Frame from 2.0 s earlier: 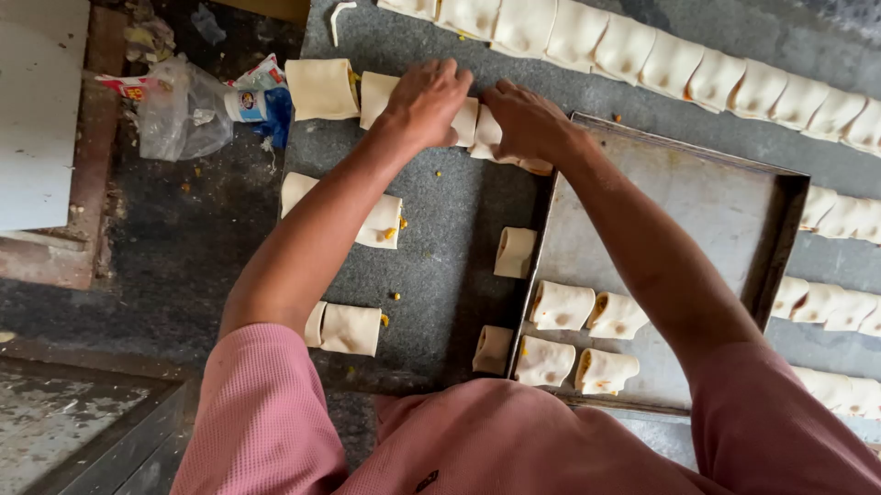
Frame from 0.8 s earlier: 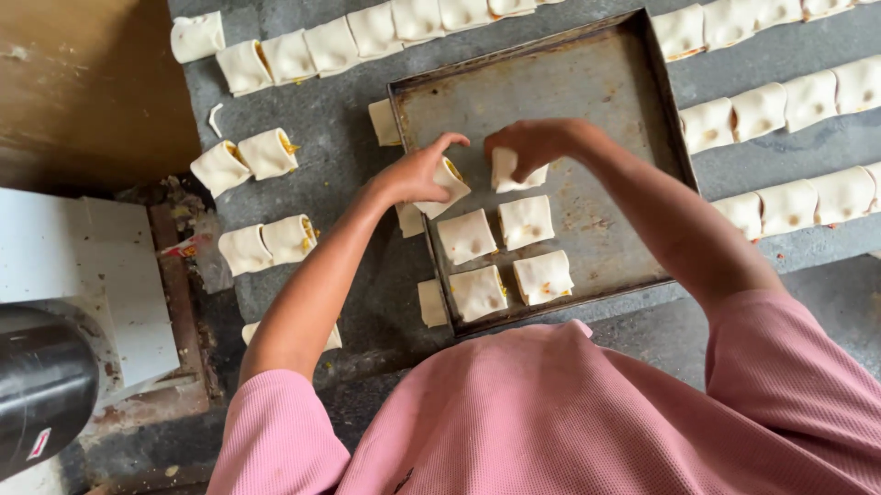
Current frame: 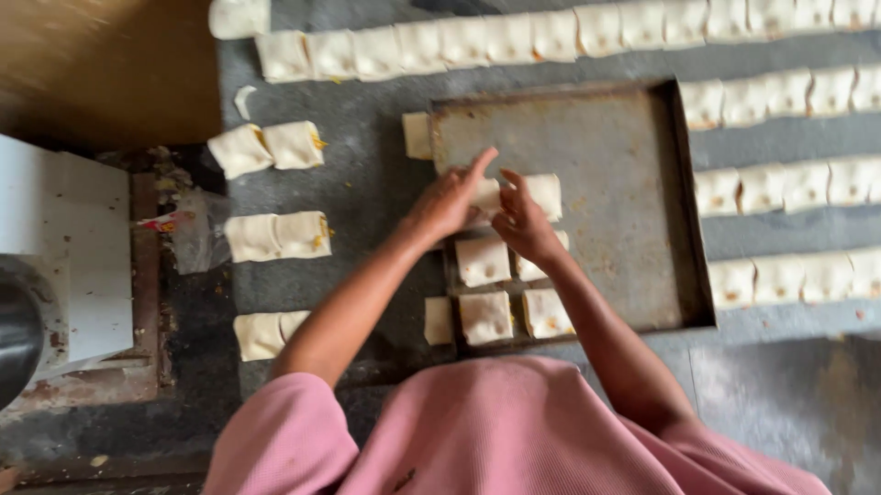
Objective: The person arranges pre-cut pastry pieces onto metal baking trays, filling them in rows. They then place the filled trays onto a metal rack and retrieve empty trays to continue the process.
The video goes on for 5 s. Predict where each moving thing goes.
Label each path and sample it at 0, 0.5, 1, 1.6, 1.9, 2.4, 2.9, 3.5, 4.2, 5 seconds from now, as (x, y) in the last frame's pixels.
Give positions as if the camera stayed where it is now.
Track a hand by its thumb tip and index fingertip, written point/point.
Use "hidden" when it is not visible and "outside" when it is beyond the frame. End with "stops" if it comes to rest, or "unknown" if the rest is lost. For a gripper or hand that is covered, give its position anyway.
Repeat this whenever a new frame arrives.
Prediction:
folded pastry piece: (330, 55) (330, 55) (355, 62) (339, 79) (404, 119) (476, 147) stops
folded pastry piece: (376, 51) (376, 51) (393, 60) (397, 76) (515, 109) (533, 145) (535, 138) stops
left hand: (478, 211)/(492, 147) (355, 95)/(334, 52) (348, 70)/(351, 47) (342, 92)/(332, 52) (400, 127)/(400, 92) (478, 157)/(488, 122) (482, 150)/(487, 119) (494, 150)/(498, 103) (504, 131)/(505, 87) (272, 346)/(270, 308)
right hand: (497, 219)/(501, 173) (422, 89)/(417, 68) (392, 73)/(367, 33) (395, 87)/(389, 61) (506, 124)/(499, 96) (531, 156)/(507, 133) (499, 156)/(516, 117) (560, 132)/(580, 107) (572, 144)/(588, 113) (316, 343)/(295, 304)

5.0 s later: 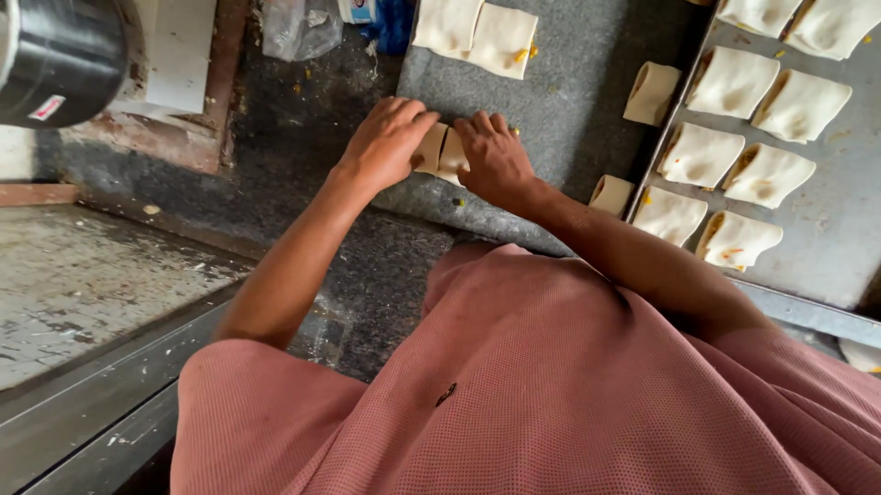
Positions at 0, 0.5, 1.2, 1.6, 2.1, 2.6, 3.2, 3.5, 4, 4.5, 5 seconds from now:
folded pastry piece: (427, 147) (424, 155) (461, 174) (689, 223) (823, 267) (813, 260) stops
folded pastry piece: (456, 155) (454, 163) (562, 171) (855, 243) (852, 288) (872, 281) stops
folded pastry piece: (446, 23) (446, 23) (446, 23) (446, 23) (446, 23) (446, 23) (446, 23) (446, 23) (468, 23) (471, 33) (475, 40)
left hand: (413, 159)/(431, 115) (406, 171)/(427, 130) (475, 178)/(476, 146) (706, 226)/(706, 204) (818, 282)/(847, 247) (805, 276)/outside (776, 193)/(822, 129) (507, 43)/outside (456, 38)/outside (452, 45)/outside (453, 58)/(469, 6)
right hand: (461, 174)/(458, 122) (460, 182)/(457, 140) (554, 181)/(554, 139) (848, 244)/(865, 211) (864, 312)/(840, 270) (876, 296)/outside (874, 211)/outside (595, 92)/(620, 40) (558, 51)/(571, 16) (552, 42)/(574, 3) (506, 65)/(504, 12)

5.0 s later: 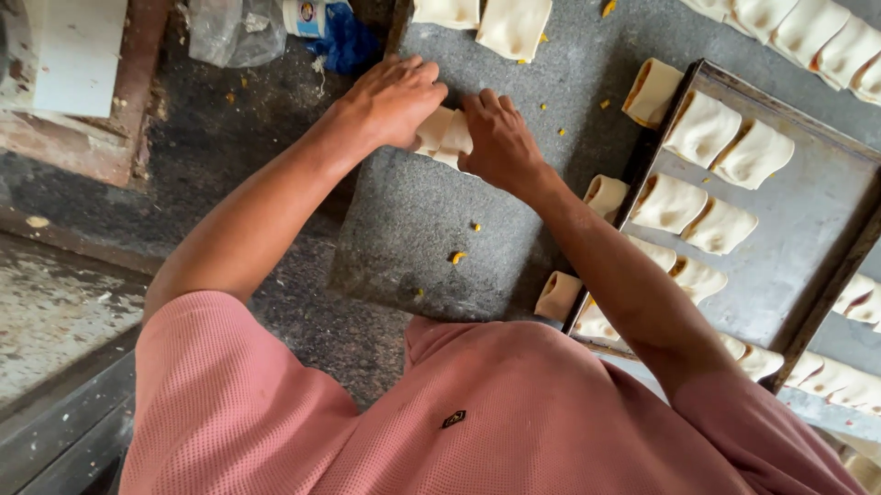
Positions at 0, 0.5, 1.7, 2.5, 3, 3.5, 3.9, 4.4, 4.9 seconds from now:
folded pastry piece: (431, 131) (438, 194) (750, 305) stops
folded pastry piece: (461, 140) (531, 219) (793, 312) stops
folded pastry piece: (446, 11) (446, 11) (446, 11) (446, 11) outside (473, 8) (467, 134) (602, 253) (784, 263)
folded pastry piece: (513, 26) (513, 26) (513, 26) (513, 26) (524, 25) (514, 34) (556, 113) (778, 249) (806, 270)
left hand: (407, 145)/(426, 97) (452, 208)/(445, 161) (734, 313)/(770, 284) (708, 264)/(748, 221) (454, 5)/outside (465, 28)/outside (483, 143)/(473, 110) (623, 263)/(616, 235) (783, 271)/(795, 245)
right hand: (461, 161)/(462, 111) (527, 239)/(531, 198) (786, 328)/(829, 300) (789, 276)/(821, 263) (534, 47)/outside (516, 59)/(526, 7) (556, 131)/(554, 89) (773, 262)/(783, 230) (805, 286)/(807, 241)

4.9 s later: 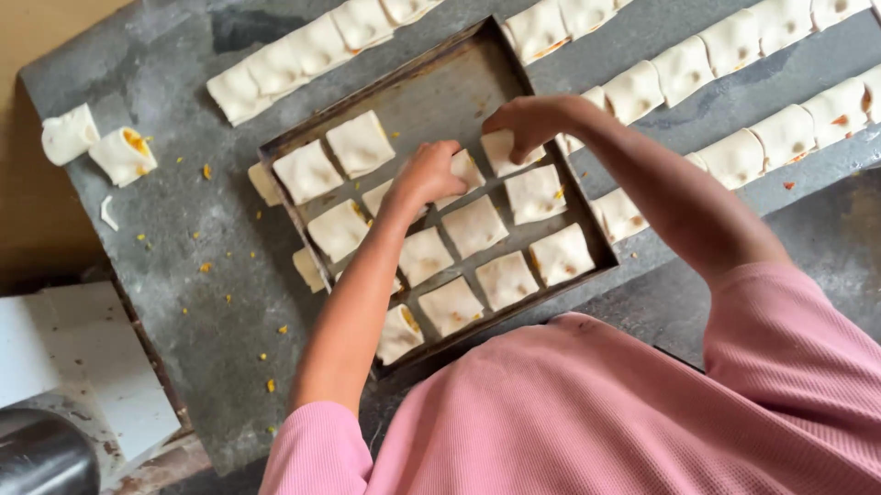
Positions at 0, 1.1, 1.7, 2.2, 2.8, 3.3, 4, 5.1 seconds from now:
folded pastry piece: (70, 135) (70, 135) (95, 126) (24, 129) (26, 147) (185, 375) (214, 430) (318, 285)
folded pastry piece: (123, 155) (123, 155) hidden hidden (125, 178) (243, 330) (237, 425) (447, 177)
left hand: (463, 184)/(458, 155) (88, 214)/(101, 210) (133, 127)/(141, 152) (56, 107)/(53, 145) (23, 125)/(33, 127) (210, 368)/(224, 342) (244, 420)/(252, 381) (346, 278)/(319, 245)
right hand: (517, 163)/(481, 135) (167, 256)/(156, 249) (118, 170)/(88, 144) (149, 160)/(138, 149) (138, 189)/(126, 166) (241, 346)/(241, 319) (253, 447)/(209, 406) (439, 185)/(444, 152)

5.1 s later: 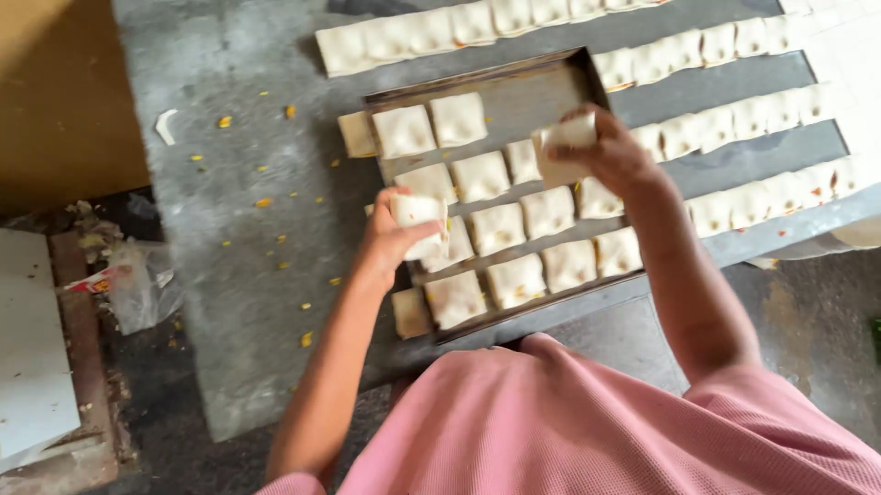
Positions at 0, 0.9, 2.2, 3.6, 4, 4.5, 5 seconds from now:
folded pastry piece: (427, 184) hidden (496, 97) (692, 411) (740, 455) (733, 463) hidden
folded pastry piece: (480, 176) (480, 176) (559, 129) (691, 465) (737, 491) outside hidden
folded pastry piece: (403, 131) (403, 131) (549, 38) (770, 452) (812, 491) (798, 493) hidden
folded pastry piece: (457, 120) (457, 120) (591, 73) outside outside outside hidden
folded pastry piece: (570, 265) (570, 265) (544, 259) (568, 451) (608, 457) (617, 476) outside
folded pastry piece: (619, 252) (619, 252) (590, 293) outside outside outside outside
folded pastry piece: (548, 212) (548, 212) (573, 209) (628, 483) (672, 494) outside outside
folded pastry piece: (600, 197) (600, 197) (623, 246) outside outside outside outside
folded pastry piece: (526, 159) (526, 159) (604, 163) outside outside outside hidden
folded pastry piece: (586, 145) (586, 145) (656, 200) outside outside outside hidden
folded pastry piece: (420, 226) (528, 94) (661, 107) outside outside outside hidden
folded pastry piece: (564, 148) (558, 105) (695, 152) outside outside outside hidden
metal baking tray: (507, 193) (507, 193) (576, 152) (688, 477) (729, 479) (731, 485) outside
left hand: (439, 229)/(411, 195) (517, 125)/(523, 76) (480, 76)/(467, 105) (739, 398)/(708, 385) (796, 429)/(763, 417) (701, 433)/(635, 410) outside/(730, 482)
right hand: (556, 154)/(562, 128) (565, 115)/(542, 80) (696, 222)/(664, 233) outside outside outside outside

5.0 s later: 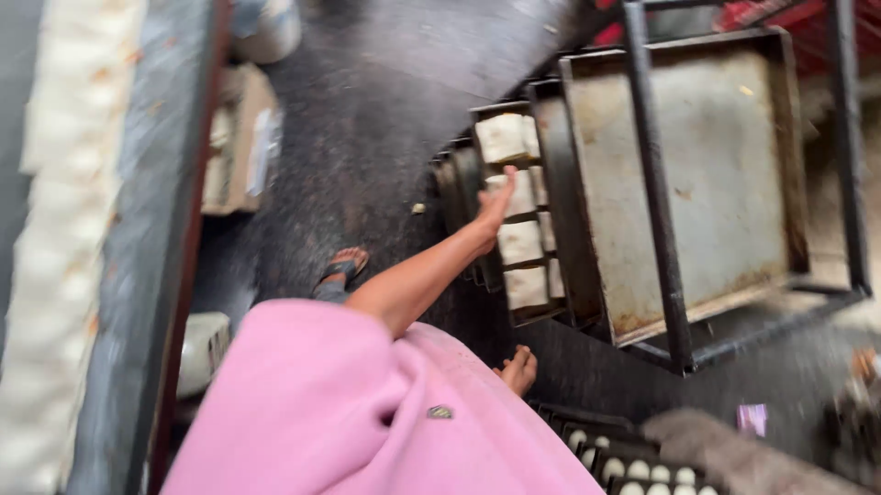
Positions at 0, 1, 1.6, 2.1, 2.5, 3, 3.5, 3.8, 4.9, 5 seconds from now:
metal baking tray: (523, 213) (486, 256) hidden hidden hidden hidden hidden hidden hidden hidden
left hand: (509, 171)/(484, 190) outside outside outside unknown
right hand: (526, 348)/(519, 346) (297, 287)/(298, 285) outside outside outside outside outside outside outside outside

